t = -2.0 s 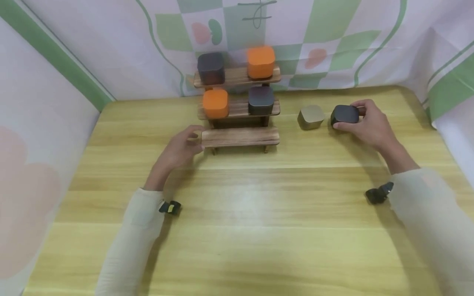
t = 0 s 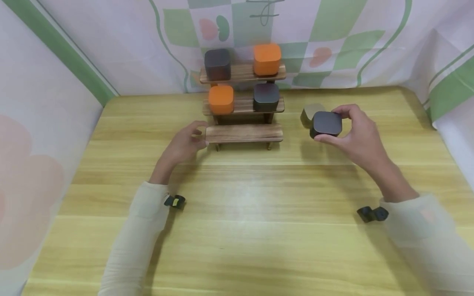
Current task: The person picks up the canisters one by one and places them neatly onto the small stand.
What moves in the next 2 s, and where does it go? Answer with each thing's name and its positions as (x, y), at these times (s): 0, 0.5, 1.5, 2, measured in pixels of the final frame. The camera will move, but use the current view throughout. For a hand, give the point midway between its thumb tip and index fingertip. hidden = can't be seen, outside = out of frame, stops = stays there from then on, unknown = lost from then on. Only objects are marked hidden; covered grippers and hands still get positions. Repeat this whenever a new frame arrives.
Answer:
black square canister: (326, 125) (320, 124) (281, 131) (264, 128)
right hand: (336, 126) (330, 125) (290, 132) (272, 128)

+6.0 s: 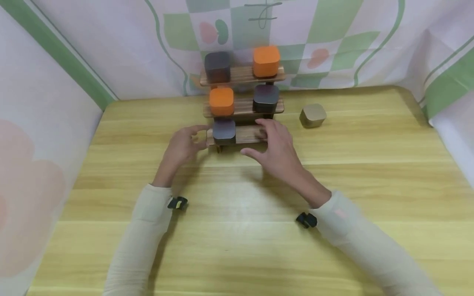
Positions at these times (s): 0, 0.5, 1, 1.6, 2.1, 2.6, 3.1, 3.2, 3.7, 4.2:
right hand: (259, 136) (282, 132) (296, 133) (313, 126) (319, 123) (324, 120) (331, 116) (332, 115) (335, 113) (329, 112)

